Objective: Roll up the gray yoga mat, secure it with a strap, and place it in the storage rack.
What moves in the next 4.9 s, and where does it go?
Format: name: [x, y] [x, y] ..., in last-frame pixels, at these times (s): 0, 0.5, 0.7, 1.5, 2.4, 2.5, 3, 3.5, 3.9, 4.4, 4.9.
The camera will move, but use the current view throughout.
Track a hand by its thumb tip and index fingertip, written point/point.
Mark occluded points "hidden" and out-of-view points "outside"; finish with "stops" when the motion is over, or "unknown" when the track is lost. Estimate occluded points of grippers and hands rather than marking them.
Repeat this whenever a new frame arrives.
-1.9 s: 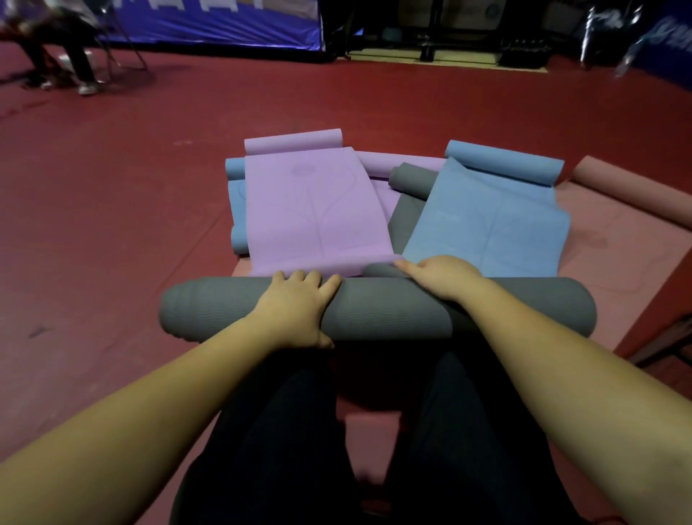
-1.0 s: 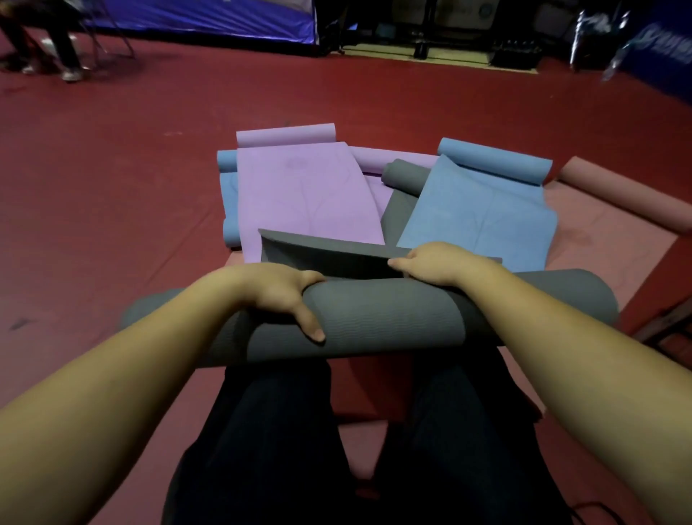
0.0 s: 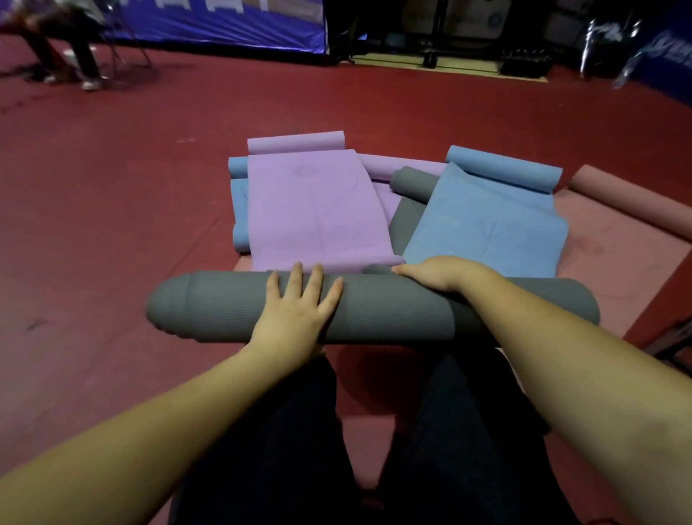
gray yoga mat: [373, 308] [377, 313] [380, 326] [377, 316] [380, 309] [383, 316] [382, 328] [378, 316] [377, 307] [374, 334] [378, 321]
left hand: [320, 367]/[325, 289] [320, 359]/[326, 279] [320, 376]/[326, 285] [325, 329]/[341, 292] [317, 356]/[332, 279] [316, 365]/[330, 282] [328, 373]/[341, 283] [337, 338]/[347, 273] [317, 368]/[331, 288] [312, 398]/[322, 308] [333, 365]/[339, 277]
right hand: [394, 267]/[411, 271] [396, 268]/[407, 276] [396, 282]/[403, 299] [402, 272]/[417, 287] [389, 268]/[401, 273] [391, 273]/[399, 286] [399, 278]/[408, 290] [396, 272]/[413, 287] [386, 263]/[407, 270] [387, 278]/[401, 291] [414, 245]/[416, 236]

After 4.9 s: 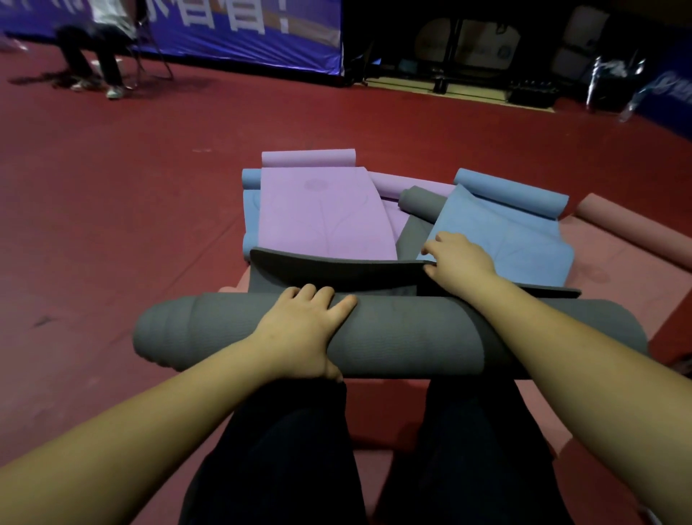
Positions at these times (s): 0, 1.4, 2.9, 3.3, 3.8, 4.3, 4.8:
gray yoga mat: [389, 334] [381, 320] [411, 220] [385, 302] [388, 315] [388, 322] [393, 326]
left hand: [344, 375]/[354, 289] [380, 260]/[347, 275] [361, 160]/[363, 209] [347, 245]/[365, 249] [361, 207]/[388, 223] [367, 218]/[387, 222] [375, 229]/[379, 225]
right hand: [427, 262]/[428, 253] [412, 295]/[429, 291] [471, 213]/[435, 220] [430, 263]/[414, 272] [438, 209]/[414, 225] [428, 225]/[407, 235] [426, 238]/[412, 242]

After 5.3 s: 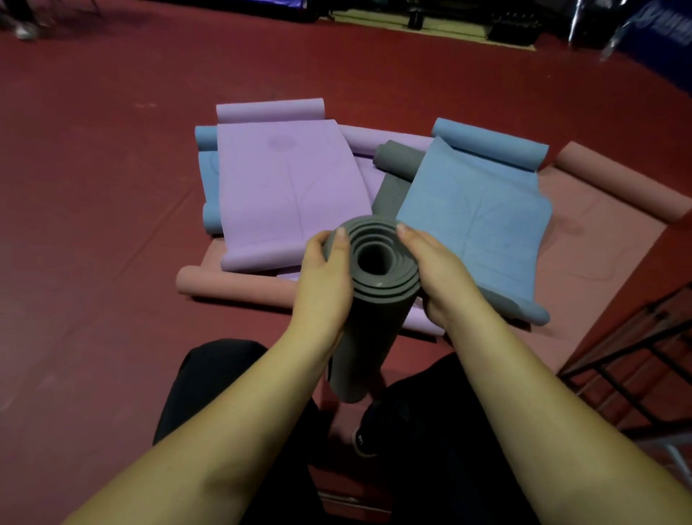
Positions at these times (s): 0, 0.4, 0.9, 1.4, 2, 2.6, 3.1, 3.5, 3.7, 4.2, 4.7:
gray yoga mat: [369, 328] [374, 326] [378, 316] [466, 310] [512, 369] [519, 391] [529, 375] [502, 360] [471, 341] [427, 315] [431, 308]
black loop strap: hidden hidden hidden hidden hidden outside [589, 521] [626, 383] [586, 286] [447, 247] [439, 260]
left hand: [338, 237]/[340, 238] [362, 237]/[345, 228] [374, 239]/[369, 244] [513, 323]/[479, 258] [586, 432]/[575, 365] [577, 457]/[583, 400] [586, 434]/[577, 369] [521, 382]/[523, 307] [491, 360]/[482, 279] [453, 326]/[418, 253] [461, 321]/[415, 240]
right hand: [397, 233]/[384, 235] [403, 234]/[393, 238] [396, 246]/[398, 245] [527, 278]/[521, 279] [635, 438]/[599, 420] [521, 515]/[530, 522] outside [645, 389]/[641, 384] [613, 288]/[607, 282] [461, 234]/[451, 231] [453, 252]/[446, 255]

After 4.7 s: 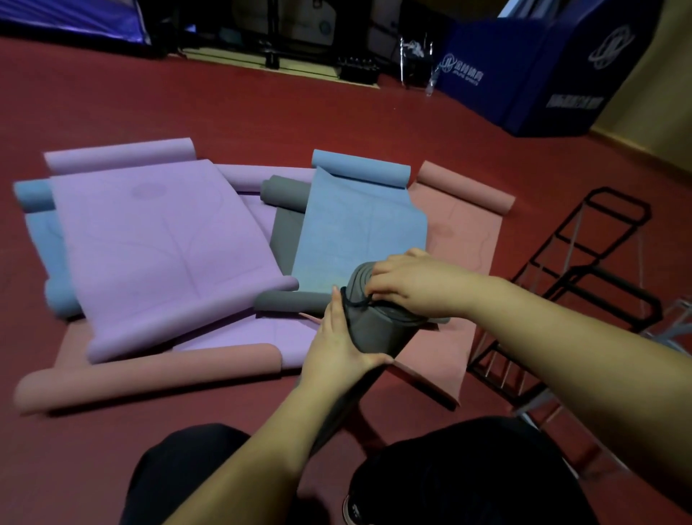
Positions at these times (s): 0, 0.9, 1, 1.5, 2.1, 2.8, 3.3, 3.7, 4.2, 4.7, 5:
gray yoga mat: [362, 352] [355, 357] [354, 357] [346, 351] [343, 355] [327, 344] [329, 345] [328, 334] [329, 318] [335, 314] [362, 313]
black loop strap: [360, 302] [375, 281] [372, 281] [352, 326] [351, 325] [327, 332] [328, 352] [327, 360] [326, 353] [332, 340] [359, 321]
left hand: [394, 356]/[330, 284] [379, 334]/[328, 282] [380, 333]/[329, 282] [372, 327]/[319, 277] [333, 306]/[322, 290] [282, 288]/[289, 279] [306, 312]/[313, 313] [299, 288]/[310, 300] [296, 307]/[311, 316] [315, 302]/[321, 311] [339, 273]/[349, 291]
right hand: [371, 292]/[365, 295] [424, 289]/[414, 286] [422, 294]/[411, 291] [397, 370]/[379, 354] [410, 273]/[378, 272] [370, 287]/[346, 305] [371, 301]/[354, 327] [366, 290]/[351, 316] [363, 315]/[346, 322] [355, 326]/[350, 322] [374, 325]/[368, 320]

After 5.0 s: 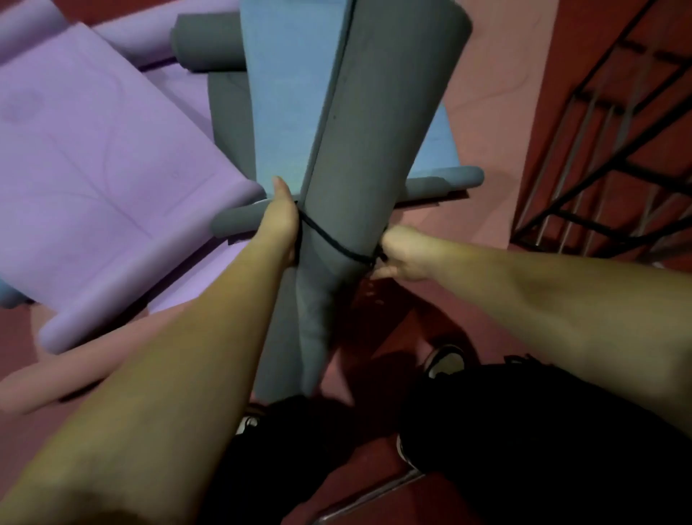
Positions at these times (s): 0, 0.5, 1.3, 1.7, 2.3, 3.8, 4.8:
gray yoga mat: [341, 233] [462, 299] [533, 347] [550, 344] [637, 315] outside outside
black loop strap: [338, 246] [458, 301] [548, 346] [554, 346] [647, 306] outside outside
left hand: [282, 178]/[313, 201] [449, 269]/[457, 283] [565, 306]/[543, 304] [605, 308]/[554, 309] [638, 305]/[620, 300] [624, 326]/[629, 322] outside
right hand: [364, 244]/[353, 240] [476, 347]/[461, 344] [552, 391]/[544, 386] [558, 386]/[547, 381] [639, 347]/[621, 338] [657, 315]/[666, 334] [670, 318]/[675, 320]

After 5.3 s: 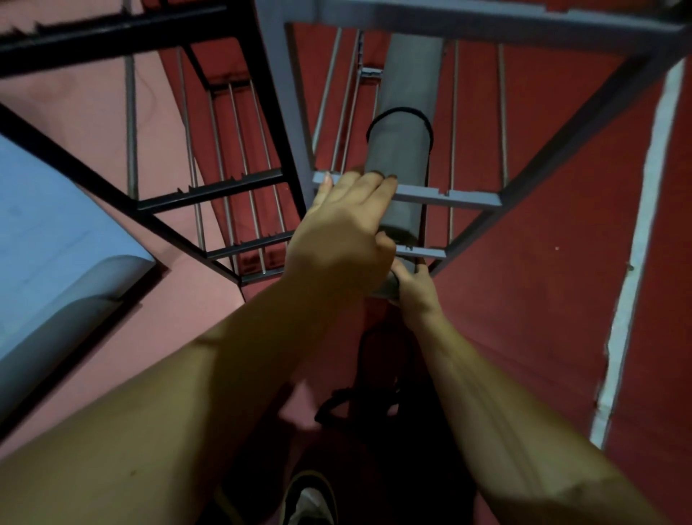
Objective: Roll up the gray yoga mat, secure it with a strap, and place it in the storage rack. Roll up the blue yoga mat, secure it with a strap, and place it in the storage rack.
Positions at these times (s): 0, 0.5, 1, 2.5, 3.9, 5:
black loop strap: [401, 110] [394, 112] [388, 116] hidden hidden hidden
blue yoga mat: [49, 233] [49, 233] [49, 233] [49, 233] outside hidden
left hand: [379, 231]/[384, 175] [379, 228]/[385, 170] [382, 234]/[388, 167] outside outside unknown
right hand: [385, 256]/[402, 250] [380, 249]/[392, 253] [379, 252]/[399, 253] outside/[3, 374] [61, 358]/[83, 351] unknown

